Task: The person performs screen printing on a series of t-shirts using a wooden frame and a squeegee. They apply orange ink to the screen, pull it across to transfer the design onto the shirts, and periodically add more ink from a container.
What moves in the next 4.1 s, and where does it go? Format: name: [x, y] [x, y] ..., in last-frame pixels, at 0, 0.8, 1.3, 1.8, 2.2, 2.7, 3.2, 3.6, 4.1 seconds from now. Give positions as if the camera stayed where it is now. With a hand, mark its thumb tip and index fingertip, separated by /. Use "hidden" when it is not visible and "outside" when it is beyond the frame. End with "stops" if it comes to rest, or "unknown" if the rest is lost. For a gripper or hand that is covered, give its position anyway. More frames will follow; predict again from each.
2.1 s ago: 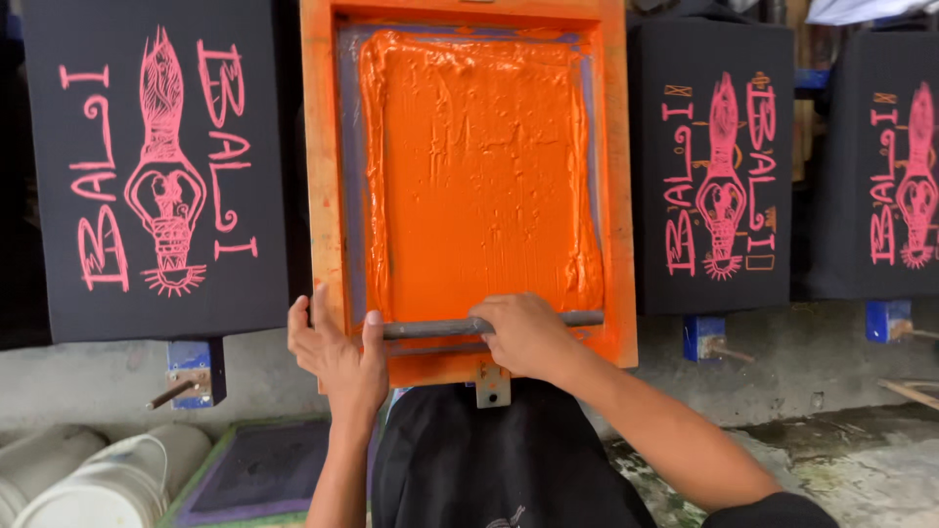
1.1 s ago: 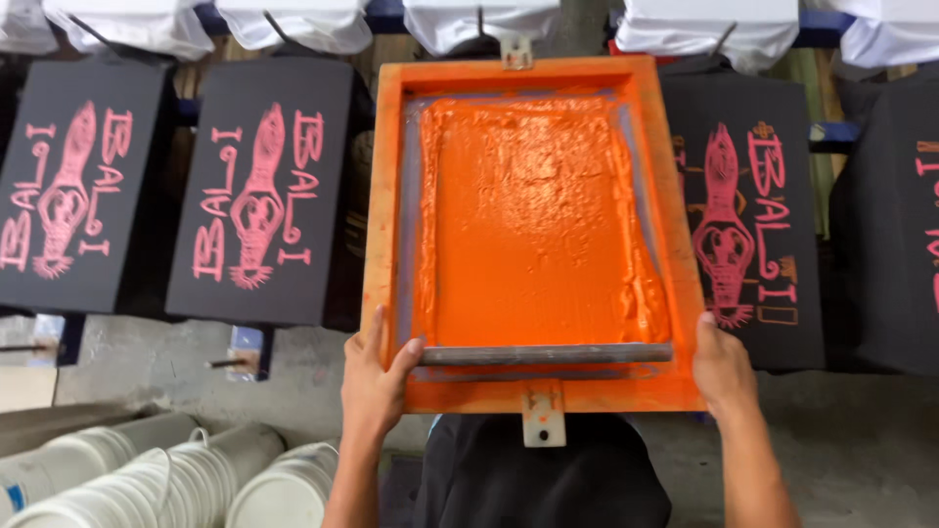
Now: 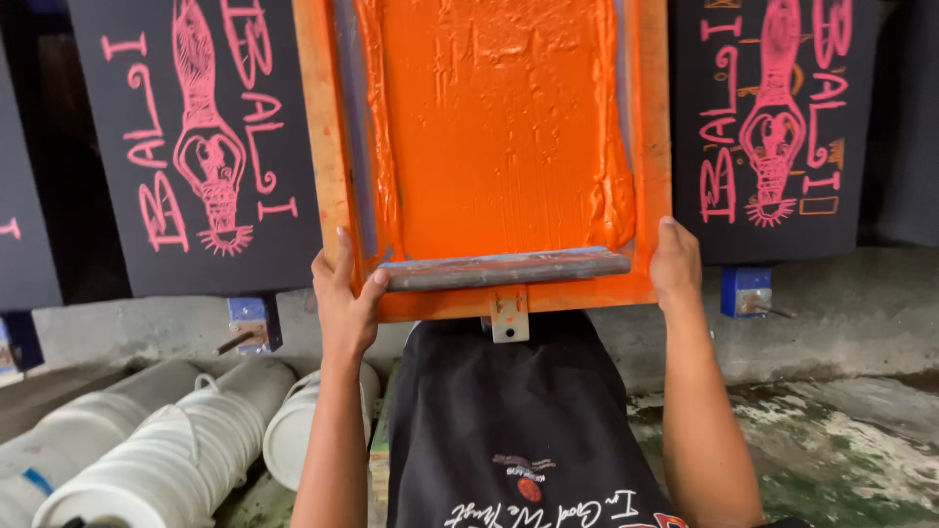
orange wooden printing screen: [491, 103] [492, 104] [492, 104] [492, 104] [492, 104] [495, 102] [500, 126] [499, 121] [487, 104]
gray squeegee: [503, 268] [486, 263] outside [512, 177] [517, 260] [524, 232] [542, 279] [498, 42] [518, 211]
left hand: [388, 268]/[337, 223] [391, 277]/[355, 244] outside [415, 193]/[422, 180] [422, 286]/[429, 260] [503, 332]/[494, 362] [507, 333]/[482, 363] [508, 337]/[487, 368] [375, 280]/[358, 285]
right hand: [669, 215]/[657, 215] [553, 289]/[580, 248] outside [578, 186]/[614, 163] [589, 262]/[615, 247] [525, 252]/[527, 240] [542, 285]/[538, 278] [500, 49]/[502, 56] [516, 223]/[504, 220]

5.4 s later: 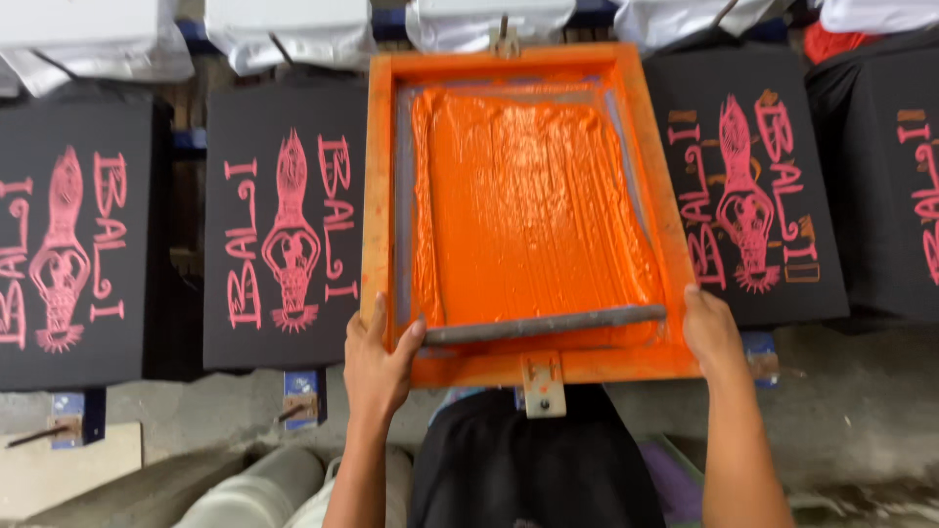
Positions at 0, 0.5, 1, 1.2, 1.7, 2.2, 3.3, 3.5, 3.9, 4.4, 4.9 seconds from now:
orange wooden printing screen: [521, 213] [511, 198] [520, 199] [520, 199] [520, 199] [520, 199] [519, 220] [516, 219] [507, 209] [515, 223] [468, 243]
gray squeegee: [543, 324] [527, 334] [528, 209] [525, 57] [539, 272] [541, 326] [543, 240] [520, 127] [539, 269] [529, 348] [488, 385]
left hand: [426, 329]/[381, 296] [439, 339]/[396, 307] [439, 224]/[445, 209] [433, 84]/[441, 52] [458, 287]/[467, 274] [501, 368]/[487, 383] [542, 402]/[517, 434] [541, 404]/[515, 434] [450, 369]/[447, 384] [431, 343]/[379, 307] [359, 384]/[319, 342]
right hand: [692, 287]/[677, 300] [669, 312]/[666, 307] [579, 209]/[603, 189] [572, 73]/[602, 35] [600, 278]/[623, 263] [606, 336]/[613, 313] [540, 242]/[534, 242] [516, 134]/[509, 130] [544, 275]/[535, 281] [675, 294]/[678, 316] [656, 318]/[636, 352]

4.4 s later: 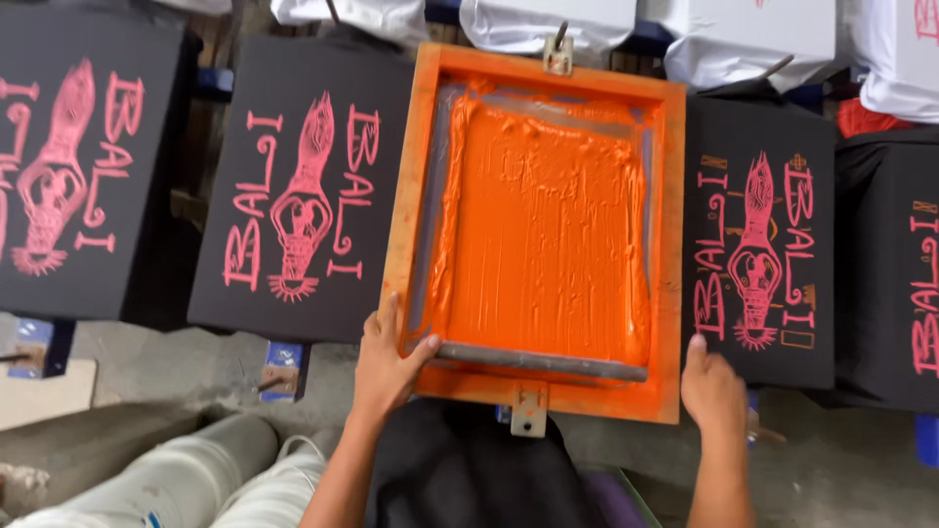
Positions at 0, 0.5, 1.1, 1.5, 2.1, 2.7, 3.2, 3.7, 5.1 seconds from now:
orange wooden printing screen: [540, 235] [494, 246] [550, 243] [551, 225] [532, 219] [538, 216] [538, 216] [538, 216] [531, 231]
gray squeegee: [540, 362] [496, 391] [559, 377] [555, 356] [523, 358] [563, 99] [546, 284] [538, 355] [559, 133]
left hand: [445, 340]/[395, 293] [371, 368]/[332, 317] [435, 351]/[384, 308] [430, 328]/[383, 295] [427, 338]/[388, 303] [461, 98]/[479, 81] [457, 288]/[468, 274] [475, 383]/[474, 377] [520, 425]/[491, 452]
right hand: [685, 335]/[681, 356] [666, 355]/[638, 384] [724, 360]/[695, 367] [704, 339]/[684, 337] [647, 370]/[648, 347] [609, 130]/[661, 97] [597, 299]/[630, 288] [603, 375]/[620, 356] [559, 145]/[551, 139]

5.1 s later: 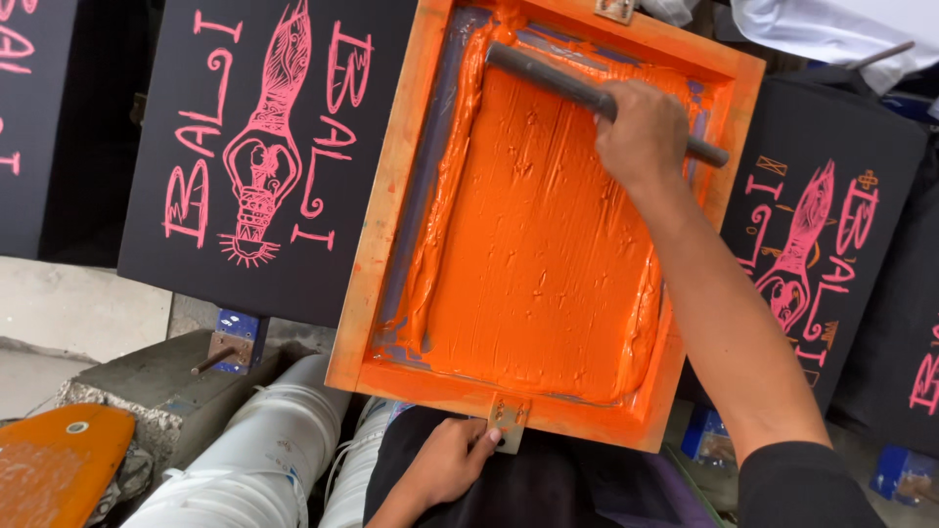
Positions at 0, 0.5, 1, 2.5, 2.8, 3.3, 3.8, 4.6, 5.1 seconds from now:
orange wooden printing screen: [546, 213] [547, 204] [554, 225] [506, 178] [515, 180] [515, 180] [515, 180] [506, 193] [500, 203]
gray squeegee: [606, 104] [533, 357] [528, 402] [471, 335] [468, 341] [573, 3] [493, 316] [509, 318] [494, 377]
left hand: [500, 430]/[465, 455] [400, 324]/[372, 288] [412, 362]/[368, 277] [359, 310]/[325, 258] [368, 335]/[360, 303] [445, 9]/outside [393, 313]/[403, 303] [453, 410]/[434, 436] [449, 419]/[413, 443]
right hand: [603, 119]/[595, 109] [528, 364]/[515, 353] [697, 379]/[661, 404] [631, 357]/[626, 352] [531, 375]/[560, 341] [632, 47]/[676, 26] [558, 339]/[587, 342] [506, 339]/[502, 314] [503, 391]/[489, 362]

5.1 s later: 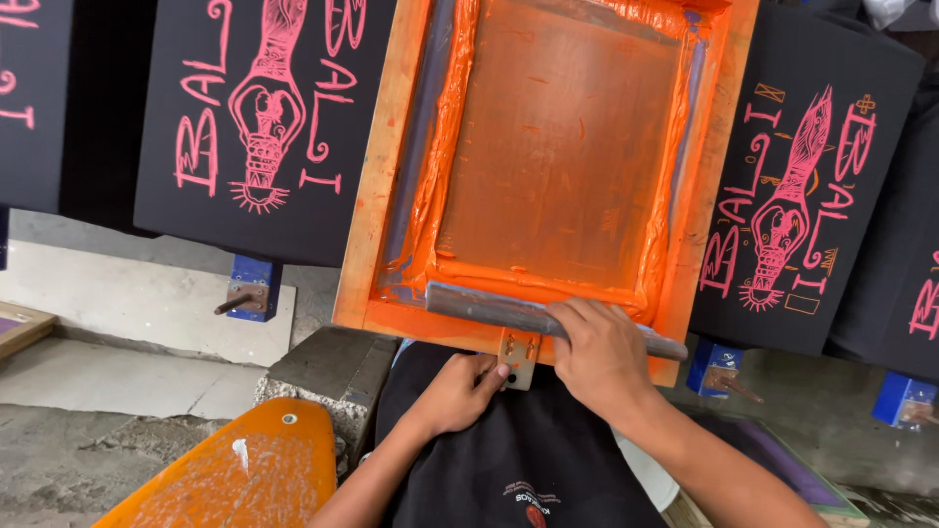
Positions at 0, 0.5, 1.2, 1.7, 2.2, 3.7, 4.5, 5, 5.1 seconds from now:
orange wooden printing screen: [546, 158] [548, 155] [548, 172] [528, 164] [472, 164] [555, 131] stops
gray squeegee: [555, 321] [601, 25] [529, 300] [489, 305] [448, 310] [519, 276] outside outside outside
left hand: [509, 366]/[476, 389] [505, 366]/[474, 387] [420, 253]/[386, 208] unknown
right hand: [564, 334]/[549, 307] [600, 34]/outside [526, 312]/[530, 279] [687, 274]/[652, 284] [652, 279]/[616, 302] [579, 300]/[610, 275] [666, 3]/outside outside outside

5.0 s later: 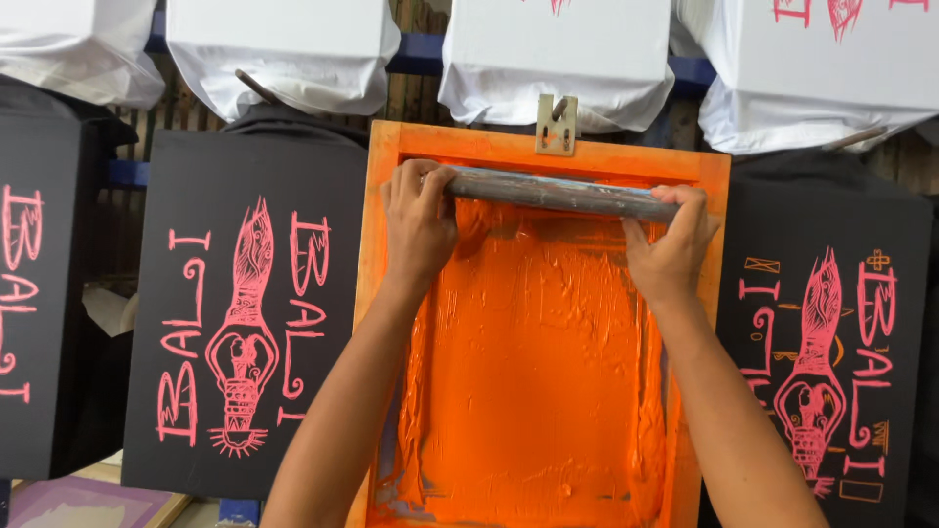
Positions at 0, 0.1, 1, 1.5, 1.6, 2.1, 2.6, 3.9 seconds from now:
gray squeegee: [560, 194] [557, 209] [569, 203] [551, 456] [549, 499] [539, 520] outside [551, 511]
left hand: [449, 188]/[454, 180] [448, 206]/[453, 203] [463, 206]/[464, 196] [444, 457]/[452, 456] [441, 500]/[450, 500] outside outside outside
right hand: [625, 217]/[662, 206] [627, 221]/[662, 218] [628, 219]/[675, 200] [624, 468]/[664, 466] [625, 510]/[660, 513] outside outside [549, 526]/[529, 510]

